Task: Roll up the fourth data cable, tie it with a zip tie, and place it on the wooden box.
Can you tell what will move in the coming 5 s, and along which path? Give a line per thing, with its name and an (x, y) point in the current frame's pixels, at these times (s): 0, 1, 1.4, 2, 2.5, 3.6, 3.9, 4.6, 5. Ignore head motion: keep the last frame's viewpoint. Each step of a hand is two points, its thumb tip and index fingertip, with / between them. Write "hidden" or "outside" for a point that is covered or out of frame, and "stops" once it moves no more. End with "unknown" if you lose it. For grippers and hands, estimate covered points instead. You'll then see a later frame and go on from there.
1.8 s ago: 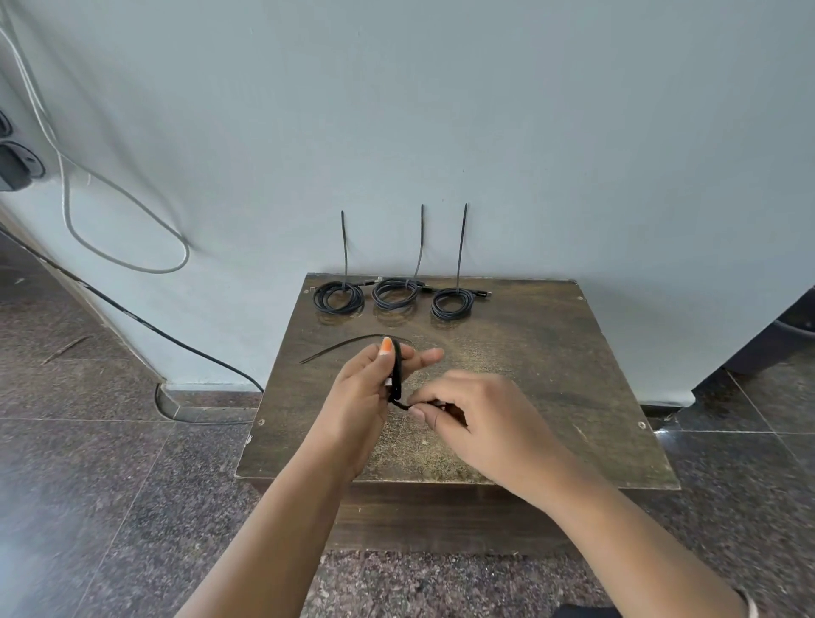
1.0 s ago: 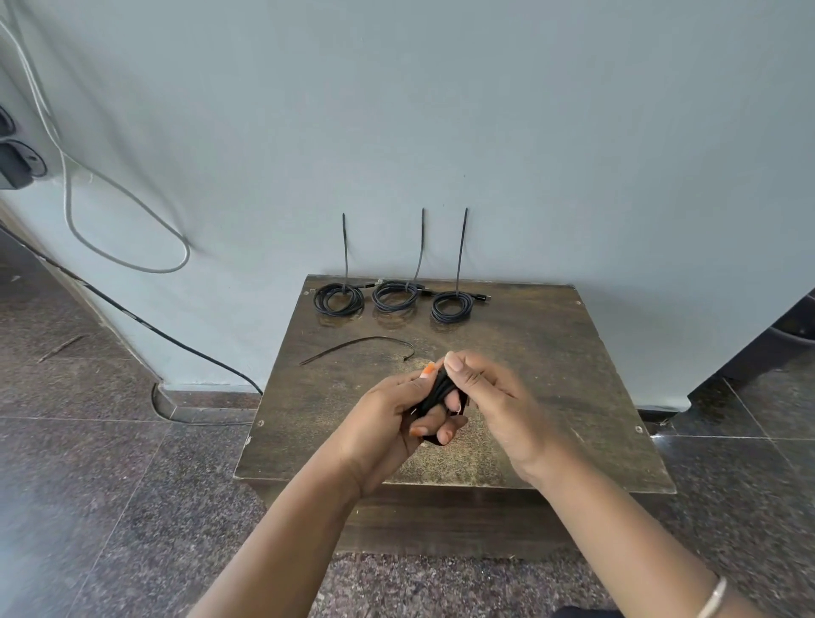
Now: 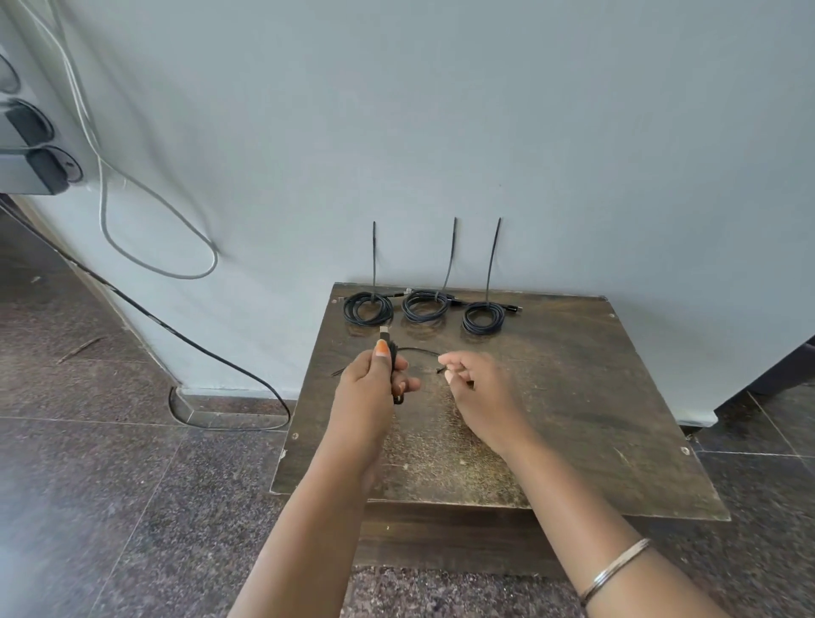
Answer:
black coiled data cable: (392, 370) (354, 353) (361, 345) (393, 342) (443, 377) (470, 396) stops
black zip tie: (405, 348) (434, 344) (439, 353) (431, 374) (492, 411) (519, 429) stops
left hand: (379, 336)/(406, 361) (339, 328)/(369, 345) (354, 325)/(379, 347) (394, 337)/(412, 361) (456, 380)/(447, 402) (479, 421)/(477, 417) (475, 427)/(478, 417) (479, 423)/(479, 420) (476, 425)/(479, 428)
right hand: (450, 366)/(436, 352) (497, 372)/(493, 372) (502, 382)/(497, 381) (475, 396)/(470, 393) (527, 353)/(518, 344) (487, 371)/(484, 367) stops

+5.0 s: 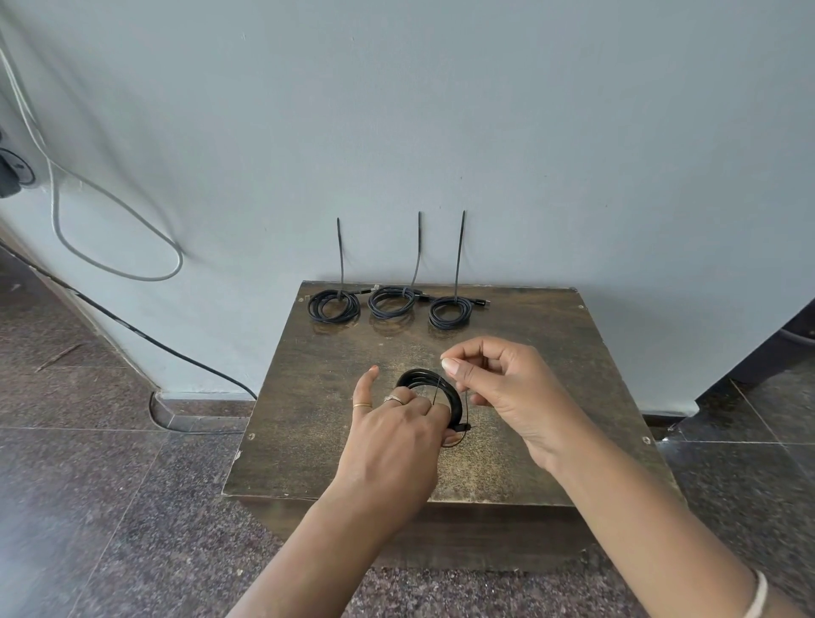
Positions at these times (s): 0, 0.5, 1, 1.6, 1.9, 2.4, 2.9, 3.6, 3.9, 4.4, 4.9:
black coiled data cable: (429, 395) (430, 398) (431, 399) (428, 399) (428, 399) (428, 400) (427, 398) (426, 387) (432, 389) (437, 403) (482, 467)
black zip tie: (465, 426) (464, 429) (464, 429) (464, 428) (464, 429) (464, 430) (465, 432) (472, 426) (473, 421) (442, 371) (483, 387)
left hand: (432, 421)/(435, 424) (435, 426)/(438, 424) (433, 424)/(436, 426) (432, 426)/(435, 423) (430, 424)/(435, 424) (431, 426)/(436, 424) (429, 424)/(436, 415) (445, 395)/(441, 418) (446, 386)/(440, 412) (427, 381)/(442, 380) (481, 444)/(479, 461)
right hand: (444, 362)/(441, 360) (442, 363)/(440, 361) (443, 360)/(441, 358) (444, 361)/(442, 358) (442, 363)/(440, 360) (441, 366)/(439, 363) (432, 382)/(432, 379) (434, 364)/(436, 370) (442, 356)/(443, 367) (434, 354)/(433, 360) (482, 330)/(488, 331)

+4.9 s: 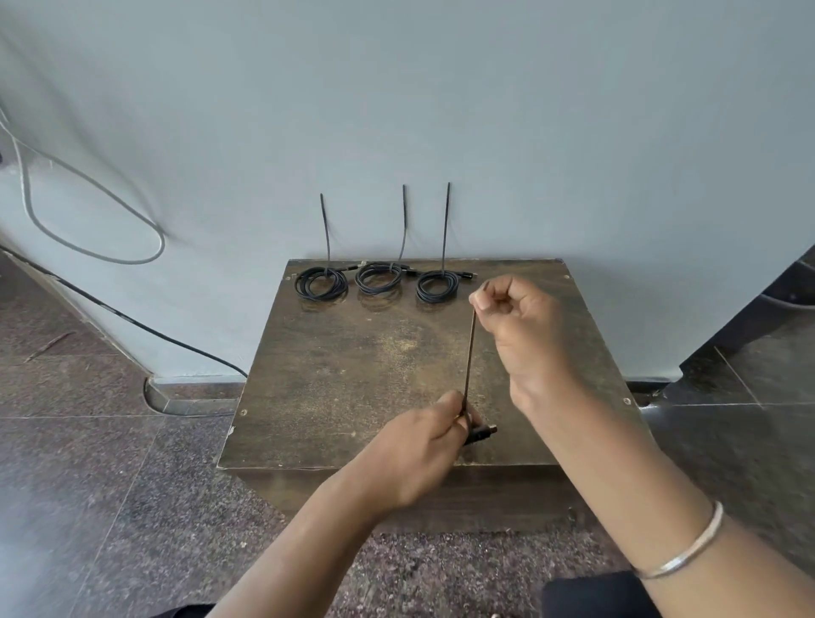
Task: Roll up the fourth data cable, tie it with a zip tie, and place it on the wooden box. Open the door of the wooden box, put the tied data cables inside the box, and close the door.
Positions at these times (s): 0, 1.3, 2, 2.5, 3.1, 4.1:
black coiled data cable: (469, 431) (416, 399) (422, 404) (420, 403) (394, 366) (492, 289)
black zip tie: (469, 354) (432, 331) (452, 327) (447, 296) (349, 269) (486, 231)
left hand: (467, 409)/(466, 425) (432, 366)/(431, 366) (441, 389)/(436, 389) (439, 377)/(435, 360) (389, 342)/(388, 329) (435, 357)/(431, 339)
right hand: (467, 299)/(472, 299) (418, 346)/(422, 349) (427, 344)/(433, 348) (427, 332)/(424, 341) (407, 373)/(406, 347) (507, 290)/(517, 279)

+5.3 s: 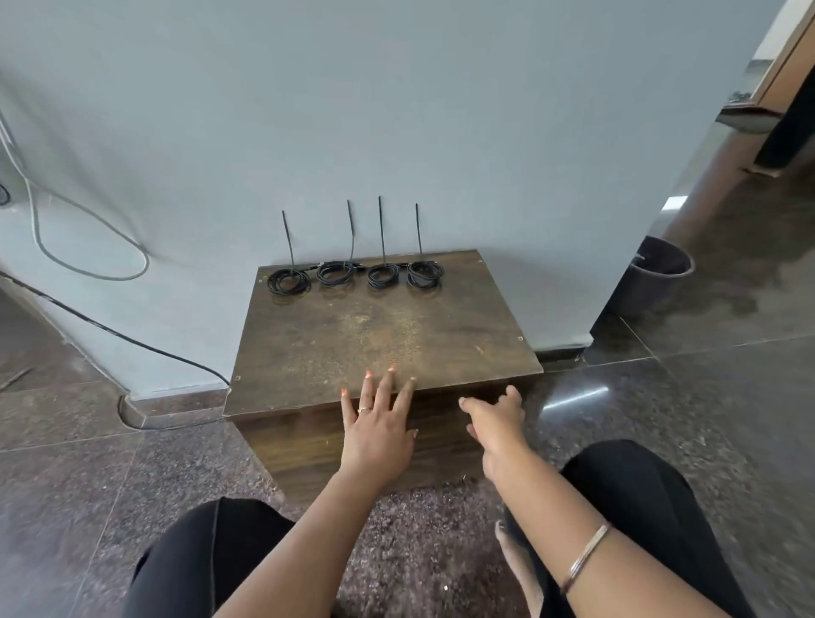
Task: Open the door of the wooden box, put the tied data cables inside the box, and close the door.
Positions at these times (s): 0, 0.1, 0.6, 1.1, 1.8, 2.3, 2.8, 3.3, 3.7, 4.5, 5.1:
wooden box door: (388, 446) (388, 446) (387, 446) (396, 465) (390, 488) (384, 574) (373, 581) (368, 576) (366, 575) (334, 516) (334, 516)
left hand: (415, 420)/(408, 366) (414, 433)/(408, 370) (409, 447)/(407, 374) (416, 459)/(412, 399) (411, 459)/(411, 432) (380, 517)/(371, 499) (365, 531)/(349, 500) (377, 524)/(360, 498) (378, 529)/(357, 494) (382, 448)/(368, 409) (386, 310)/(381, 275)
right hand: (461, 397)/(509, 379) (473, 397)/(530, 379) (499, 388)/(530, 375) (487, 402)/(492, 410) (435, 457)/(425, 439) (394, 559)/(402, 550) (376, 598)/(392, 580) (379, 565)/(379, 547) (379, 567)/(380, 541) (375, 479)/(367, 450) (430, 296)/(434, 259)

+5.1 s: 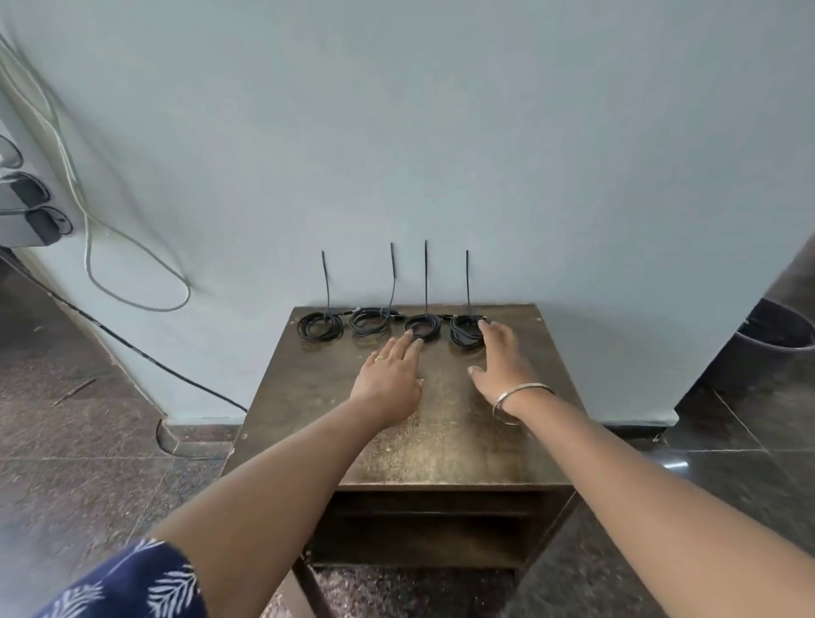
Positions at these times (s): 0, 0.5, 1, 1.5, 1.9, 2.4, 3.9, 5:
black coiled data cable: (467, 331) (471, 340) (480, 387) (483, 505) (466, 559) (464, 510) hidden hidden
black zip tie: (467, 282) (476, 288) (504, 327) (504, 427) (469, 506) hidden hidden hidden
black coiled data cable: (423, 327) (424, 337) (428, 381) (422, 504) (414, 558) (386, 514) hidden hidden
left hand: (419, 373)/(417, 330) (407, 346)/(427, 333) (408, 401)/(427, 389) (399, 566)/(426, 559) outside/(427, 604) (428, 572)/(409, 517) (438, 511)/(409, 530) (323, 350)/(329, 310)
right hand: (472, 361)/(481, 318) (483, 347)/(468, 337) (494, 405)/(476, 382) (504, 551)/(481, 519) (489, 587)/(461, 564) (473, 517)/(456, 506) (458, 516)/(472, 531) (382, 344)/(374, 310)

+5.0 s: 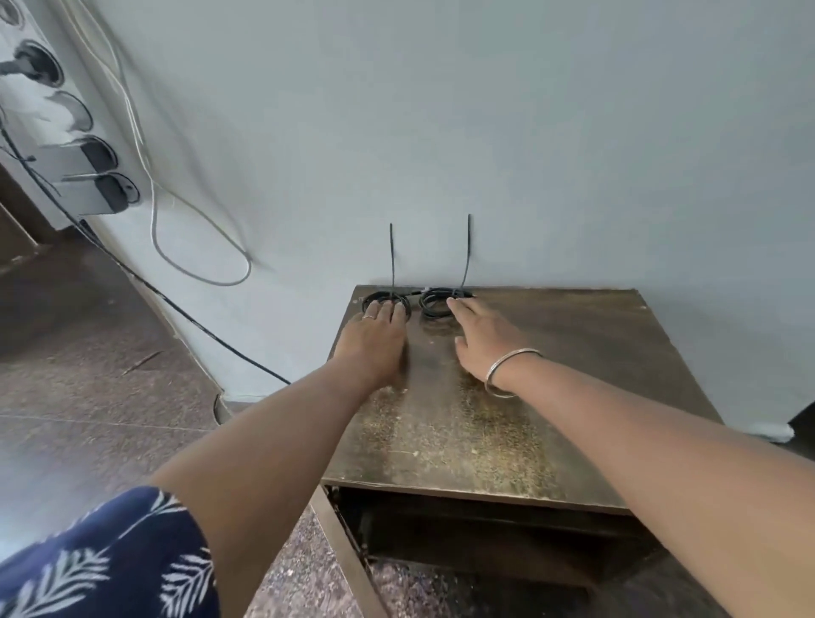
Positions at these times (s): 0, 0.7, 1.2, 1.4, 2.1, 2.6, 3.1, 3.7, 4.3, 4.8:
black coiled data cable: (443, 303) (457, 330) (490, 398) (520, 457) outside (561, 594) (528, 558) hidden hidden hidden
black coiled data cable: (386, 306) (404, 322) (427, 377) (450, 425) (519, 612) (496, 585) hidden hidden hidden hidden
left hand: (390, 334)/(397, 290) (388, 342)/(416, 324) (409, 410)/(445, 398) (431, 468)/(466, 457) outside outside/(521, 615) outside/(497, 578) (490, 602)/(483, 532) (491, 588)/(489, 522) outside/(509, 557)
right hand: (458, 331)/(449, 291) (464, 325)/(473, 337) (514, 403)/(517, 418) (553, 476)/(557, 487) outside (591, 589)/(576, 575) (542, 566)/(536, 564) (537, 531)/(534, 522) (534, 551)/(528, 548) (504, 604)/(512, 593)

